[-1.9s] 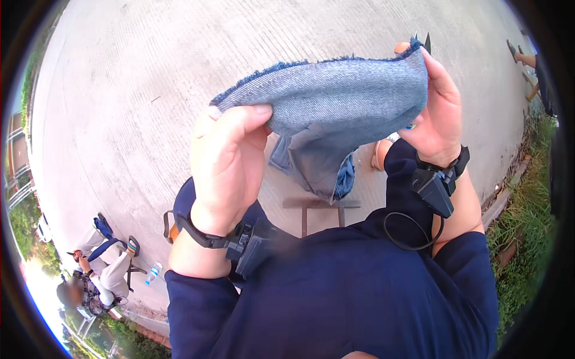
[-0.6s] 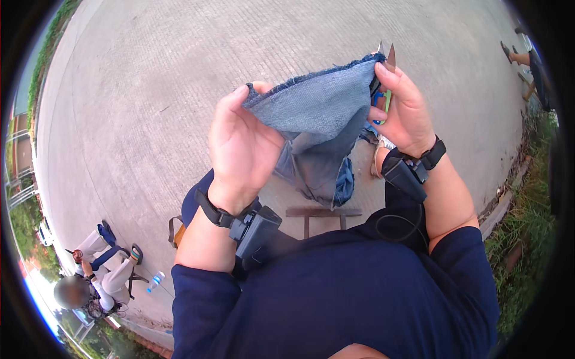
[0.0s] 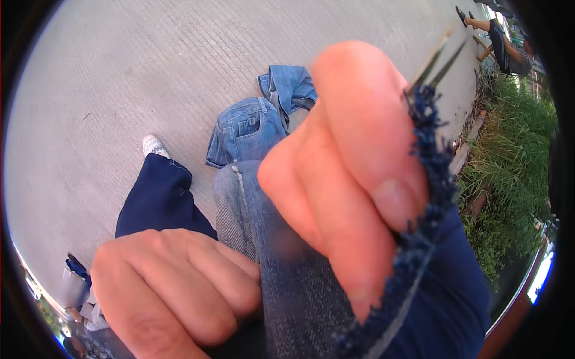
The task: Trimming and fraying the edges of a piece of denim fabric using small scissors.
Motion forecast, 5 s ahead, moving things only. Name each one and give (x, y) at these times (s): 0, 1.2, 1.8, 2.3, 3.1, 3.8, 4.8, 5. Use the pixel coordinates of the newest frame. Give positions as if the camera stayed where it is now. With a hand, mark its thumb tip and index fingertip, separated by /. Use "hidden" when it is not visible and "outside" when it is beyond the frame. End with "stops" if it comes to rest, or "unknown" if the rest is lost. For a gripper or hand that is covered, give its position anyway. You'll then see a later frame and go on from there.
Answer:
frayed blue denim piece: (301, 278) (324, 270) (235, 234) (159, 200) (270, 150) (234, 106) (223, 137) (225, 134)
small thread scissors: (429, 76) (326, 136) (288, 23) (345, 8) (380, 5) (321, 16) (259, 13) (234, 26)
left hand: outside outside outside (140, 257)/(148, 272) (170, 130)/(204, 84) (160, 60)/(159, 55) (203, 48)/(205, 46) (201, 40)/(205, 39)
right hand: (394, 119)/(341, 113) (315, 196)/(300, 199) (300, 119)/(262, 131) (474, 71)/(457, 95) (365, 44)/(349, 51) (296, 9)/(290, 8) (236, 17)/(225, 22) (211, 38)/(206, 38)

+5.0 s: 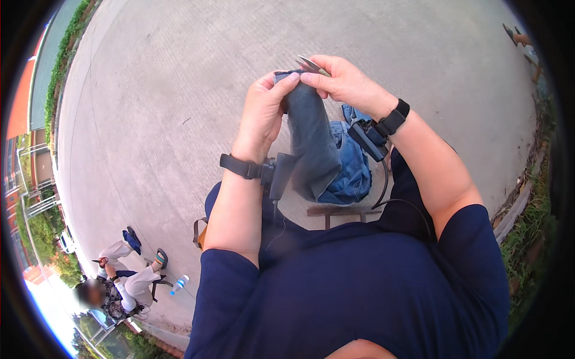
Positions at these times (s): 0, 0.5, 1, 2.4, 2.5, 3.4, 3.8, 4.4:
frayed blue denim piece: (311, 139) (301, 123) (292, 126) (296, 132) (296, 132) (294, 127) stops
small thread scissors: (315, 68) (324, 54) (303, 82) (304, 82) (304, 82) (304, 84) (305, 83) (318, 70)
left hand: (296, 76)/(298, 76) (280, 70)/(285, 69) (279, 70)/(288, 72) (280, 72)/(288, 71) stops
right hand: (302, 76)/(298, 75) (315, 45)/(307, 52) (296, 70)/(290, 84) (297, 73)/(290, 86) (297, 73)/(290, 87) (297, 77)/(290, 88) (297, 75)/(291, 86) (313, 55)/(302, 63)

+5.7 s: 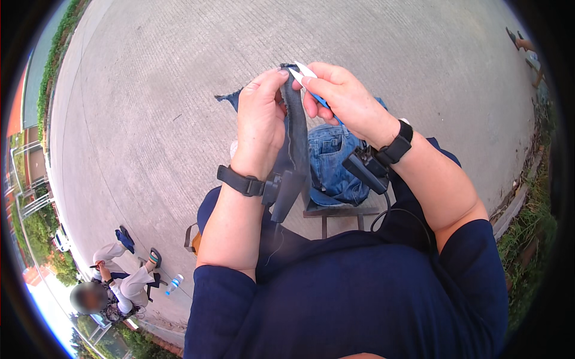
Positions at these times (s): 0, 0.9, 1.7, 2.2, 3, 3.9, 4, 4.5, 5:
right hand: (306, 78)/(296, 91) (304, 77)/(296, 90) (302, 79)/(295, 91) (304, 79)/(295, 90) (305, 78)/(297, 91) (313, 65)/(302, 77) (310, 71)/(301, 82) (306, 78)/(298, 91) unknown

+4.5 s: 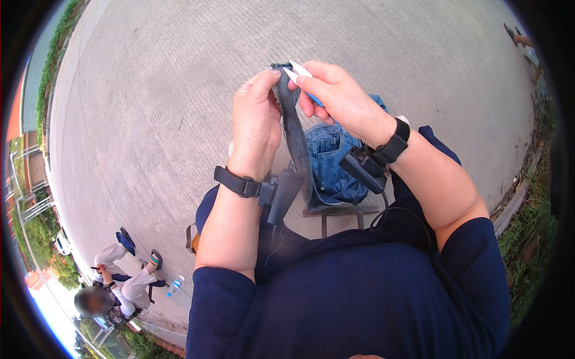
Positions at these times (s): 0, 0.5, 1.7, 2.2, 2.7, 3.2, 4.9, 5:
frayed blue denim piece: (295, 135) (293, 134) (292, 133) (291, 134) (293, 134) (294, 134) (306, 140) (305, 140)
small thread scissors: (305, 85) hidden (305, 84) (304, 84) (306, 84) (320, 56) (325, 74) (322, 74)
left hand: (274, 71)/(282, 72) (274, 70)/(283, 72) (269, 72)/(278, 70) (269, 71)/(279, 70) (273, 71)/(280, 70) (279, 73)/(286, 72) (309, 84)/(321, 87) (305, 81)/(319, 85)

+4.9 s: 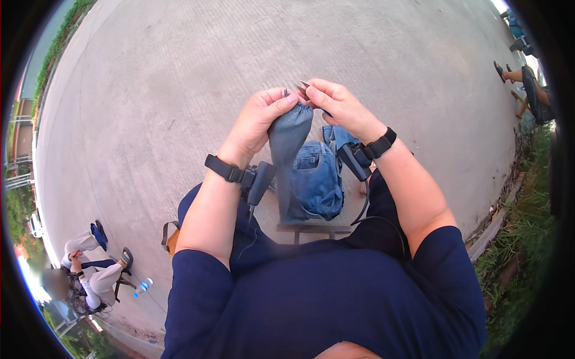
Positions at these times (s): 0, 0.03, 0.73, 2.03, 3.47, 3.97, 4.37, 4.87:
frayed blue denim piece: (287, 144) (287, 143) (281, 137) (300, 124) hidden (286, 130) stops
small thread scissors: (310, 92) (307, 92) (325, 89) (360, 63) (307, 95) stops
left hand: (296, 98)/(305, 102) (293, 96)/(303, 100) (238, 76)/(254, 79) (285, 87)/(288, 84) unknown
right hand: (309, 89)/(302, 94) (308, 90)/(301, 99) (309, 105)/(315, 99) (344, 71)/(353, 75) (308, 91)/(296, 97) (310, 91)/(300, 99) stops

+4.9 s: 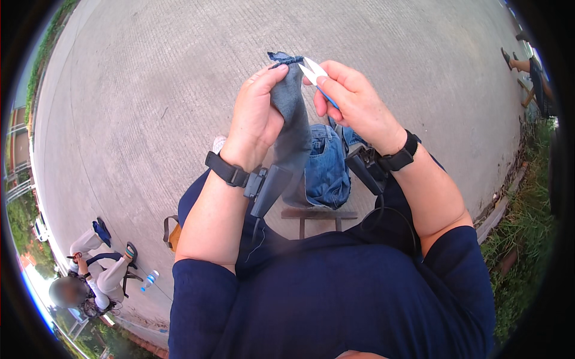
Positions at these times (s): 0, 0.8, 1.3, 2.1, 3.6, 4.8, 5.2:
frayed blue denim piece: (292, 121) (290, 126) (291, 126) (291, 125) (292, 122) (294, 126) (293, 133)
small thread scissors: (319, 82) (318, 78) (318, 83) (323, 78) (346, 58) (338, 61) (331, 65)
left hand: (283, 67)/(294, 65) (294, 67)/(301, 68) (295, 67)/(300, 66) (295, 69)/(299, 65) (296, 70)/(298, 68) (306, 74)/(306, 74) (312, 83)/(309, 83)
right hand: (323, 80)/(310, 88) (322, 75)/(312, 84) (322, 79)/(313, 90) (327, 72)/(313, 78) (341, 57)/(326, 60) (320, 72)/(320, 62) (319, 74)/(319, 78)

